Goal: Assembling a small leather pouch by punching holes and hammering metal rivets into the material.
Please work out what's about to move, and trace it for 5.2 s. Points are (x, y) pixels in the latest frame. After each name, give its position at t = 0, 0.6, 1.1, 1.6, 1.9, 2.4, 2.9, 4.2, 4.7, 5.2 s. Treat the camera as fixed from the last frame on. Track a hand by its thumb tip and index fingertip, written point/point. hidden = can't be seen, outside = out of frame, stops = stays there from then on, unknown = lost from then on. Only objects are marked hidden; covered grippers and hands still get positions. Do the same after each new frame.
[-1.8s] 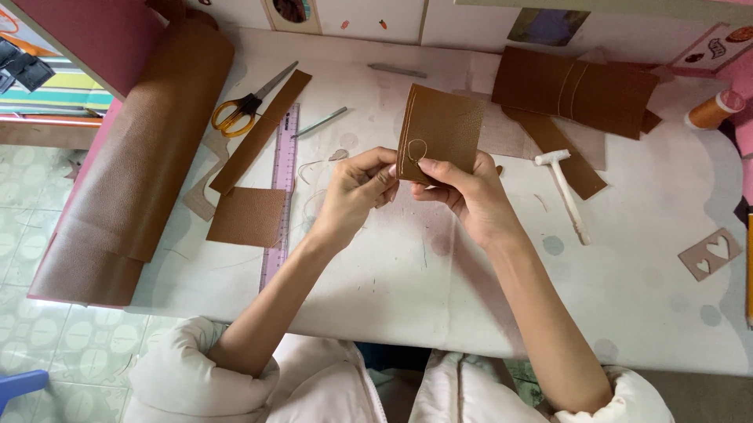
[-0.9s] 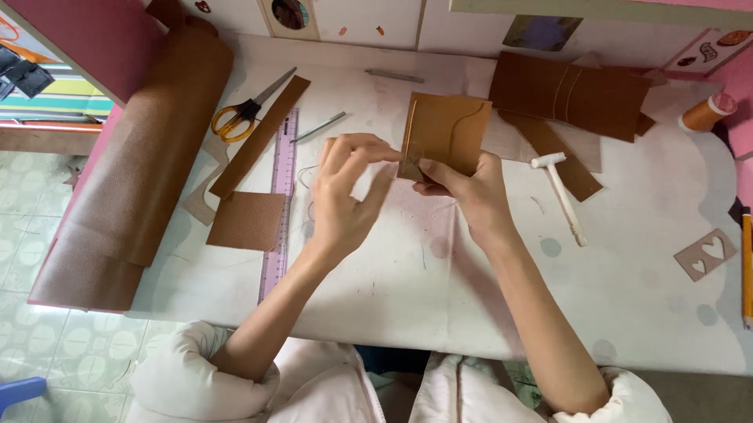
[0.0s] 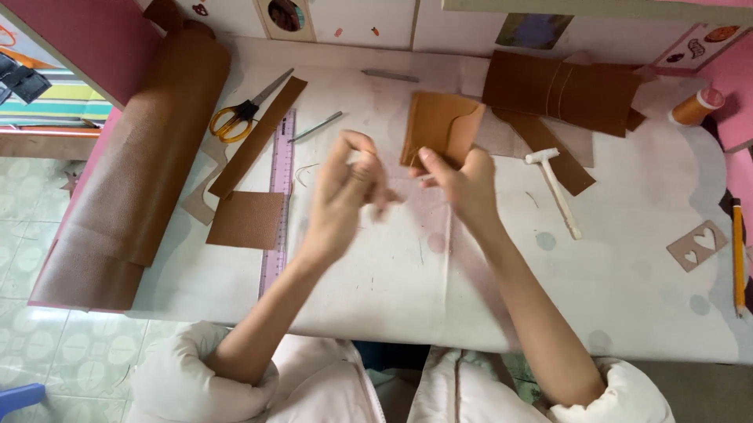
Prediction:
stitched brown leather pouch: (441, 129) (582, 81) (482, 110) (445, 126) (433, 133) (456, 120) (450, 118) (482, 113) (411, 157) (395, 196)
thin tan thread with needle: (382, 170) (336, 162) (334, 223) (289, 231) (289, 231) (347, 220) (352, 220) (260, 233) (195, 227) (141, 223)
left hand: (367, 156)/(374, 152) (118, 184)/(138, 173) (380, 162)/(387, 156) (395, 169)/(400, 156) (402, 157)/(404, 157) (356, 152)/(348, 159) (378, 164)/(367, 184) (214, 259)/(224, 262) unknown
right hand: (421, 149)/(425, 152) (560, 97)/(562, 98) (452, 151)/(447, 121) (425, 158)/(412, 147) (414, 161)/(406, 163) (437, 148)/(428, 151) (418, 144)/(425, 141) (462, 135)/(466, 131) (404, 185)/(416, 172) (401, 212)/(404, 202)

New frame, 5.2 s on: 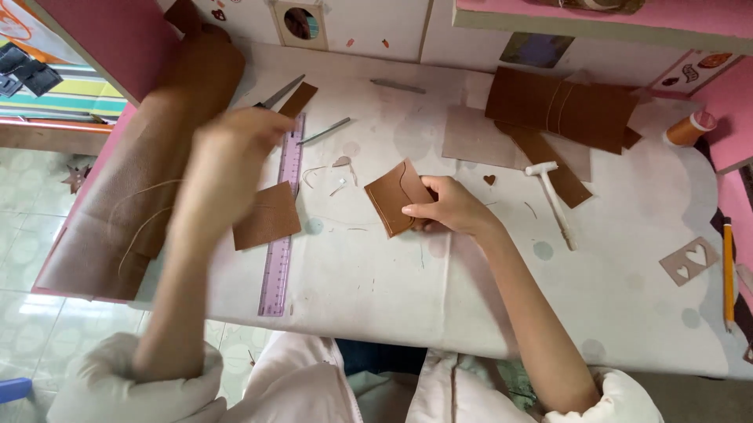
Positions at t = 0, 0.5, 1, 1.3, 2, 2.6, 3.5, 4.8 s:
slim metal punch: (326, 130) (326, 130) (324, 127) (355, 123) (388, 180) (394, 187) (399, 191) (395, 197)
white mallet: (552, 199) (552, 199) (552, 199) (552, 199) (552, 199) (552, 199) (552, 199) (557, 148)
thin tan thread with needle: (159, 206) (259, 202) stops
left hand: (253, 146)/(291, 127) (361, 165)/(369, 150) (317, 136)/(314, 132) (355, 143)/(360, 141) (396, 203)/(385, 202) (399, 212)/(385, 210) (400, 212)/(389, 214) (393, 212)/(393, 210)
right hand: (404, 213)/(407, 204) (420, 199)/(437, 178) (429, 193)/(432, 192) (413, 215)/(413, 206) (409, 226)/(412, 221) (411, 225)/(411, 221) (423, 219)/(421, 212) (524, 223)/(526, 236)

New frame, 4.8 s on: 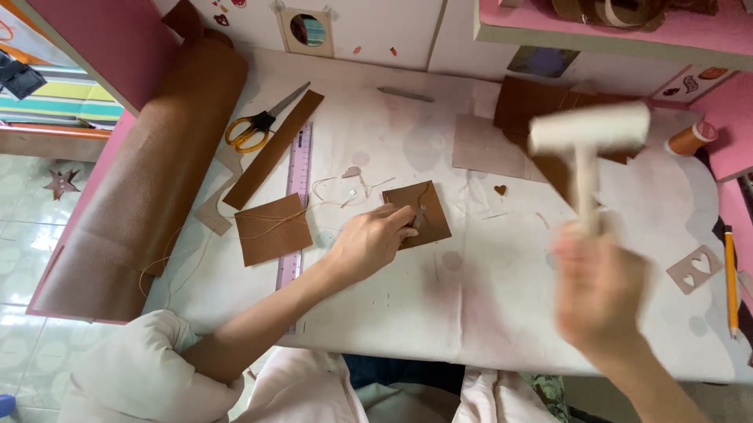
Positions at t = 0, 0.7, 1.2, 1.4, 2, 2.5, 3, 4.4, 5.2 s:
white mallet: (586, 170) (476, 230) (458, 234) (664, 196) (467, 232) (530, 207) (605, 208) (475, 237) (481, 246)
right hand: (550, 244)/(550, 255) (522, 264)/(536, 267) (526, 272)/(520, 258) (576, 251)/(580, 265) (520, 261)/(524, 258) (557, 277)/(551, 281) (568, 265)/(562, 272) (522, 269)/(539, 277) (515, 273)/(532, 285)

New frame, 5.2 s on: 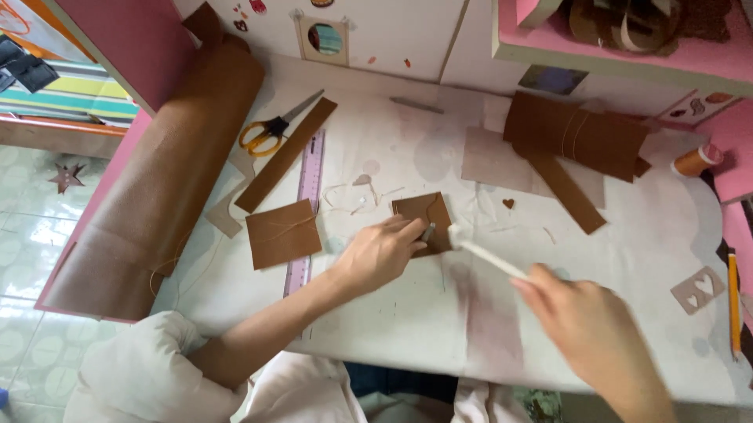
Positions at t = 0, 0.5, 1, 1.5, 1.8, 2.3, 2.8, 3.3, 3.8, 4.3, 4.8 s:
stitched brown leather pouch: (424, 223) (415, 196) (427, 216) (420, 219) stops
slim metal punch: (427, 233) (376, 179) (404, 211) (419, 229) stops
white mallet: (492, 258) (621, 230) (576, 233) (530, 201) (493, 213) (464, 232) (470, 228) (481, 219) (471, 221) (458, 230) (463, 229)
left hand: (422, 241)/(415, 239) (387, 187)/(390, 196) (413, 226)/(412, 224) (418, 238)/(402, 243) (417, 235)/(403, 241) (417, 234)/(409, 235) stops
right hand: (524, 287)/(541, 300) (633, 282)/(636, 327) (598, 290)/(589, 324) (537, 267)/(554, 284) (524, 267)/(527, 260) (501, 270)/(522, 288) (500, 273)/(521, 291) (510, 269)/(529, 288) (506, 265)/(527, 284) (496, 269)/(517, 285) (501, 271)/(523, 289)

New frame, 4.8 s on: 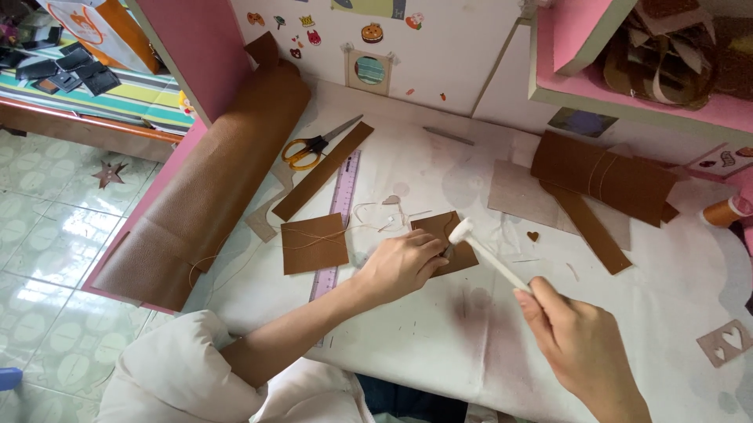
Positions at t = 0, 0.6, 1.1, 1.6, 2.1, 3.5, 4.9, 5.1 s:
white mallet: (489, 256) (503, 249) (495, 252) (489, 255) (483, 260) (492, 252) stops

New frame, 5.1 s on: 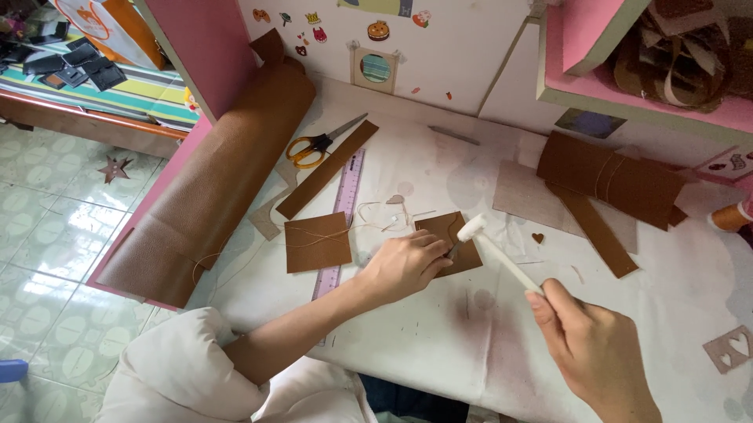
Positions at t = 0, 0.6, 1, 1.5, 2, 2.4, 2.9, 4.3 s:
white mallet: (501, 255) (494, 256) (492, 256) (492, 257) (498, 257) (499, 258) (498, 257) (534, 242)
right hand: (533, 302)/(554, 325) (532, 299)/(553, 321) (529, 296)/(549, 317) (531, 299)/(544, 315) (536, 300)/(554, 321) (539, 300)/(555, 321) (536, 299)/(558, 323) (574, 299)/(584, 312)

